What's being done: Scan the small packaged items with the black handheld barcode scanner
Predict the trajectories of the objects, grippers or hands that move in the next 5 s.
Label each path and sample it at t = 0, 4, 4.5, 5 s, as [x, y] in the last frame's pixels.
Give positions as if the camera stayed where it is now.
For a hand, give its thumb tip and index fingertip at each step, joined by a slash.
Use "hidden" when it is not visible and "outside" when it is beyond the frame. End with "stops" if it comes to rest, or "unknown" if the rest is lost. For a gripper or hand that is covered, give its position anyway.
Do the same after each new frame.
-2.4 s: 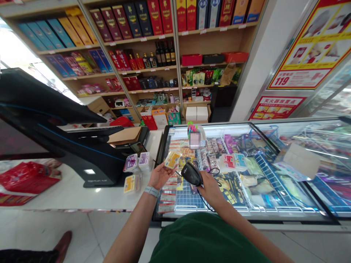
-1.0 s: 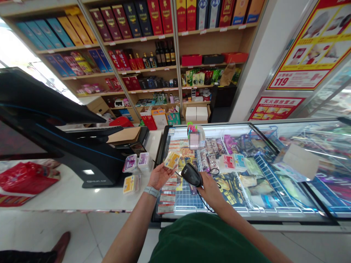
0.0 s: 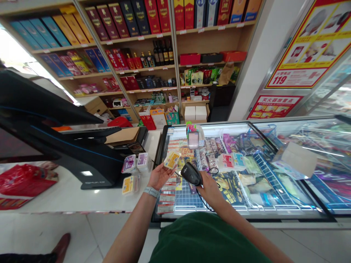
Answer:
black handheld barcode scanner: [191, 174] [208, 179] [200, 183] [193, 183]
small clear box with yellow label: [172, 159] hidden [215, 164] [215, 164]
right hand: [200, 184]/[196, 175] [215, 190]/[213, 183] [205, 193]/[204, 186] [199, 193]/[197, 184]

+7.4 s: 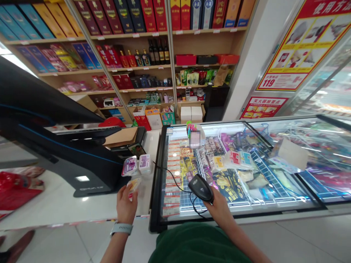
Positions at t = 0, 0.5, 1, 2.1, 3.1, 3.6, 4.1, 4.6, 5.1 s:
black handheld barcode scanner: [201, 188] [203, 189] [203, 187] [203, 186] [205, 183] [205, 185] [202, 181] stops
small clear box with yellow label: [134, 186] [161, 186] [183, 212] [195, 223] [183, 184] [176, 164] [174, 157] stops
left hand: [135, 190]/[131, 185] [155, 180]/[158, 183] [181, 194]/[181, 202] [195, 232]/[202, 223] [179, 187]/[178, 188] [172, 172]/[170, 169] [169, 163]/[169, 161] stops
right hand: [207, 200]/[204, 191] [209, 200]/[206, 190] [209, 198]/[206, 190] [208, 197]/[207, 189] [209, 195]/[208, 186] [209, 195]/[207, 186] [206, 192]/[204, 183] stops

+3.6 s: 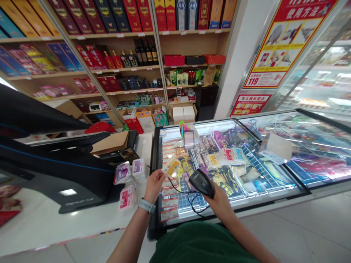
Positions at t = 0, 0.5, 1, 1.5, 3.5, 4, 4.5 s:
small clear box with yellow label: [172, 166] [169, 159] [169, 158] [169, 158] hidden hidden [170, 158]
left hand: [168, 174]/[166, 171] [164, 165]/[164, 163] stops

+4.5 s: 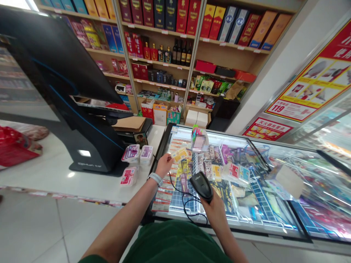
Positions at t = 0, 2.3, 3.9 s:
black handheld barcode scanner: [201, 186] [218, 197] [199, 187]
small clear box with yellow label: [179, 155] [219, 171] [219, 171]
left hand: [174, 160]/[173, 159] [202, 176]/[203, 176] [132, 182]/[130, 175]
right hand: [203, 196]/[204, 186] [216, 205]/[217, 200] [202, 199]/[200, 190]

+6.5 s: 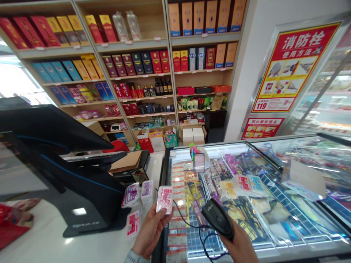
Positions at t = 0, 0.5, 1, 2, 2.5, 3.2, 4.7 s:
black handheld barcode scanner: [217, 218] [217, 219] [216, 217] [208, 218] stops
small clear box with pink label: [165, 199] [168, 194] [174, 190] [175, 188] stops
left hand: [167, 209]/[165, 198] [167, 201]/[164, 197] [173, 199]/[170, 192] [174, 197]/[170, 191] stops

